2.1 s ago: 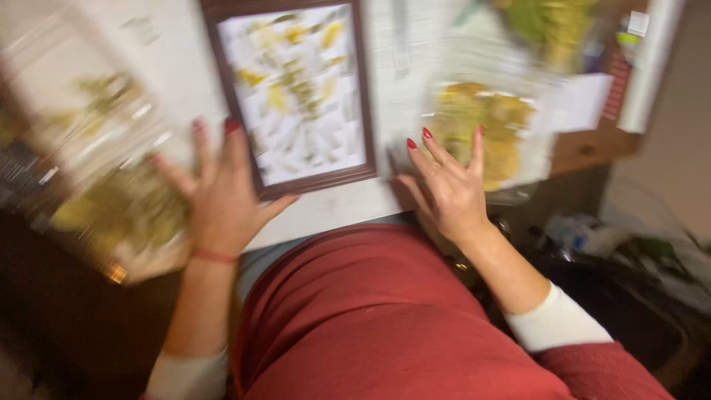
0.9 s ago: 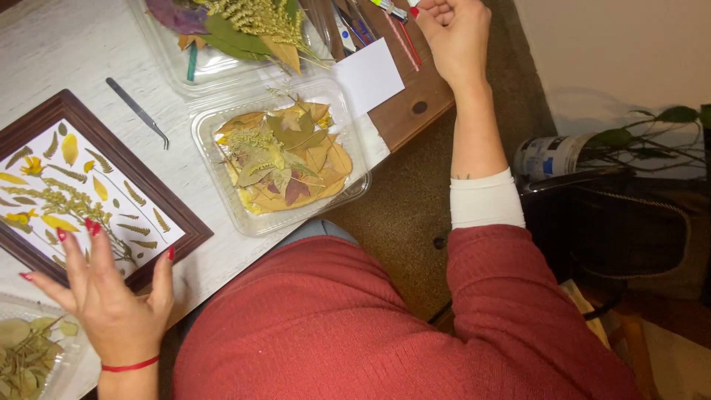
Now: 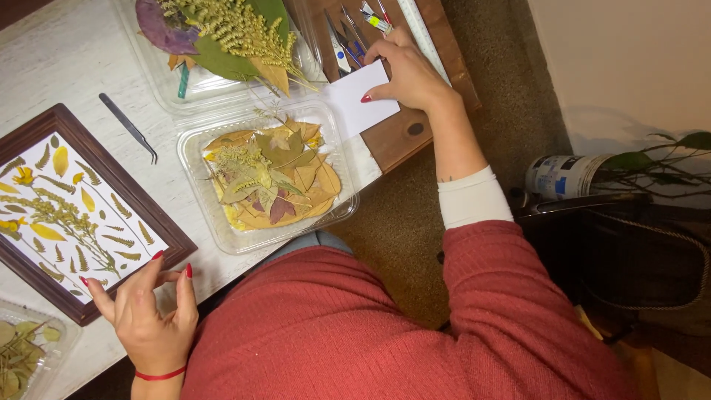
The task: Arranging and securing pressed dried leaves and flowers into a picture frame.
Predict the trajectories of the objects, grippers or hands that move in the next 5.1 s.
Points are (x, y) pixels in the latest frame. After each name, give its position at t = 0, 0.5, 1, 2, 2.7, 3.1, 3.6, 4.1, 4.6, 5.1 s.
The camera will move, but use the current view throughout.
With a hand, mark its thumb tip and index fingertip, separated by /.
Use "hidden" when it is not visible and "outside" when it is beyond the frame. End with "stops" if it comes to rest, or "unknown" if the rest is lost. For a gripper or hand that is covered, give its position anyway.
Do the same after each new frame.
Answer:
white paper card: (363, 99) (376, 132) (363, 136) (342, 118) stops
roll of white tape: hidden hidden hidden hidden (176, 265) (120, 343) (99, 391) (76, 396) (75, 376) (43, 385)
left hand: (183, 273)/(160, 262) (183, 268)/(163, 259) (180, 274)/(160, 262) (159, 284)/(131, 275) (174, 290)/(177, 263) (120, 342)/(133, 309) (104, 396)/(111, 378) (88, 396)/(106, 385) outside outside
right hand: (369, 100)/(370, 62) (387, 111)/(384, 107) (364, 115)/(362, 107) outside (208, 274)/(190, 268) (134, 356)/(111, 354) (110, 385)/(80, 388) outside (97, 349)/(92, 337) (87, 380)/(81, 365)

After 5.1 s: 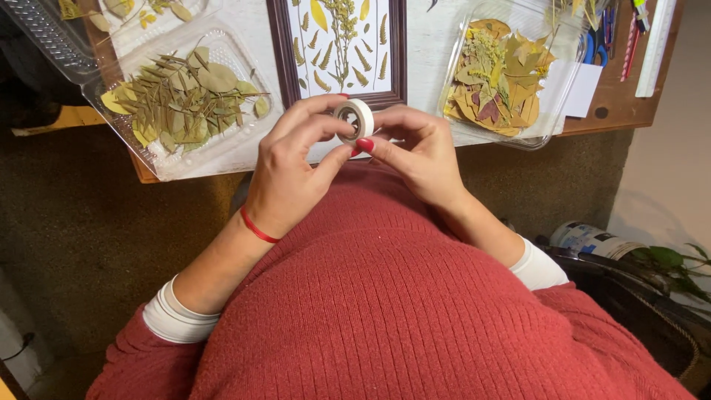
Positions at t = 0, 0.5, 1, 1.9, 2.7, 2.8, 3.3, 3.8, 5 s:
roll of white tape: (353, 119) (351, 172) (354, 183) (362, 172) (362, 163) (361, 163) (371, 169) (358, 155) (358, 159)
left hand: (350, 148)/(348, 133) (346, 172)/(345, 152) (351, 182)/(350, 168) (356, 178)/(356, 160) (370, 179)/(368, 181) (368, 178)/(368, 180) (357, 182)/(377, 174) (360, 178)/(363, 165) (359, 173)/(362, 158)
right hand: (368, 143)/(365, 128) (379, 176)/(362, 172) (385, 187)/(369, 178) (387, 180)/(373, 174) (374, 182)/(374, 156) (375, 183)/(376, 158) (381, 175)/(376, 146) (391, 163)/(385, 145) (392, 161)/(381, 149)

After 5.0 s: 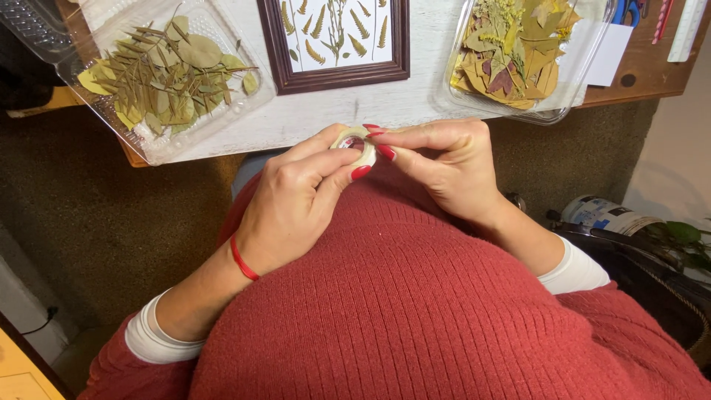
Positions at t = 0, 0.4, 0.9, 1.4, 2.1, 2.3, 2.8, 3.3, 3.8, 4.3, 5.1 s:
roll of white tape: (353, 149) (352, 141) (354, 137) (356, 134) (363, 119) (360, 117) (360, 116) (360, 115) (360, 115) (410, 131) (456, 135)
left hand: (354, 166)/(357, 148) (353, 159)/(356, 140) (355, 154)/(358, 133) (354, 151)/(357, 130) (366, 144)/(367, 121) (366, 142)/(370, 120) (363, 143)/(370, 117) (364, 145)/(368, 117) (363, 144)/(368, 116) (383, 152)/(398, 135) (444, 141)/(455, 137)
right hand: (392, 148)/(380, 136) (389, 144)/(379, 127) (385, 142)/(377, 121) (385, 146)/(380, 117) (394, 134)/(475, 78) (398, 127)/(479, 55) (399, 126)/(474, 45) (400, 129)/(494, 62) (400, 128)/(504, 61) (422, 163)/(496, 65) (697, 49)/(705, 39)

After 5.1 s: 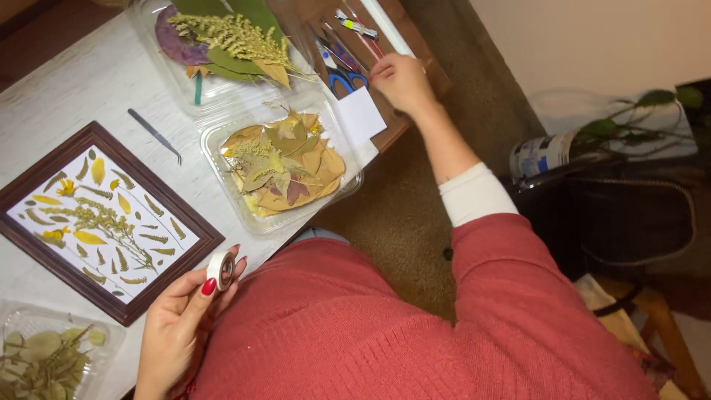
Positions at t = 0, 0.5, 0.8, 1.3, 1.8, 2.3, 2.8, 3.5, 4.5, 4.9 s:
roll of white tape: (221, 270) (219, 270) (211, 264) (113, 325) outside outside outside outside outside outside
blue and black scissors: (336, 69) (337, 71) (352, 50) (289, 130) (280, 298) (217, 295) (150, 292) (148, 299) (189, 293) (226, 350)
left hand: (208, 285)/(226, 269) (211, 284)/(225, 263) (206, 282)/(218, 261) (120, 336)/(75, 317) outside/(32, 381) outside outside/(55, 381) outside outside outside
right hand: (378, 78)/(377, 70) (344, 88)/(354, 71) (356, 67)/(367, 45) (291, 170)/(264, 146) (287, 328)/(257, 288) (215, 377)/(202, 320) (126, 385)/(117, 317) (109, 399)/(111, 330) (178, 362)/(148, 307) outside/(213, 374)

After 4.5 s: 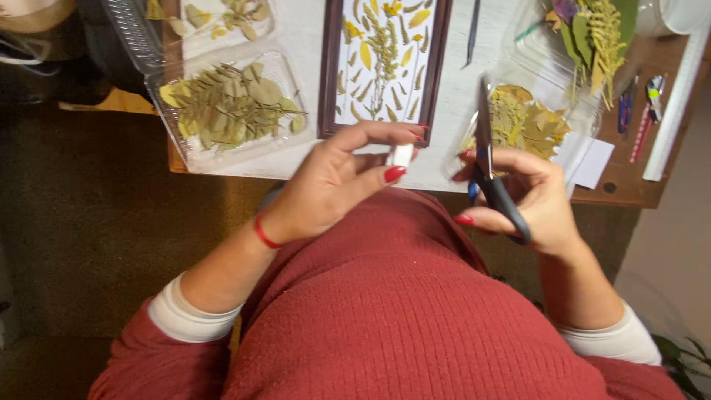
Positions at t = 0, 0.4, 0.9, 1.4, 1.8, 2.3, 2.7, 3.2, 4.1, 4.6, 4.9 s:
roll of white tape: (400, 157) (403, 171) (408, 178) (403, 181) (409, 166) (415, 165) (417, 176) (413, 181) (413, 175) (410, 168) (418, 160)
blue and black scissors: (485, 172) (506, 243) (476, 232) (480, 229) (481, 233) (482, 225) (477, 226) (478, 228) (472, 225) (467, 219) (481, 220)
left hand: (392, 174)/(411, 139) (388, 183)/(419, 156) (393, 190)/(424, 162) (395, 202)/(422, 166) (409, 187)/(421, 154) (401, 178)/(419, 155) (403, 189)/(424, 169) (397, 193)/(421, 173) (396, 193)/(425, 170) (398, 187)/(425, 162) (407, 174)/(434, 147)
right hand: (469, 214)/(475, 154) (564, 297)/(483, 249) (551, 276)/(458, 256) (555, 267)/(462, 260) (559, 283)/(457, 266) (550, 278)/(452, 251) (548, 271)/(446, 247) (558, 268)/(456, 257) (539, 273)/(456, 254) (530, 267)/(454, 247) (551, 269)/(459, 245)

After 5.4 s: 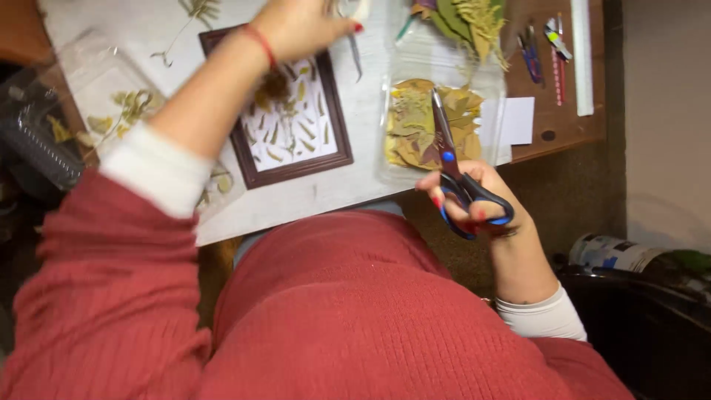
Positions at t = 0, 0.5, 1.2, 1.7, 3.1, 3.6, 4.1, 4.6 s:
roll of white tape: (351, 7) outside (314, 10) (314, 10) (314, 10) (314, 10) (314, 10) hidden
blue and black scissors: (450, 167) (432, 136) (365, 150) (343, 159) (379, 1) (381, 11) (375, 12) (245, 64)
small snipped piece of tape: (437, 100) (430, 69) (330, 88) (296, 109) (264, 136) (252, 140) (250, 141) (220, 143)
left hand: (355, 24)/(341, 17) outside (305, 110)/(313, 99) (282, 121)/(286, 112) (248, 146)/(259, 139) (237, 146)/(247, 142) (236, 150)/(243, 145) (217, 165)/(213, 153)
right hand: (480, 218)/(425, 188) (407, 184)/(407, 145) (353, 205)/(354, 145) (339, 210)/(341, 153) (373, 17)/outside (368, 11)/outside (375, 1)/outside (258, 154)/(244, 87)

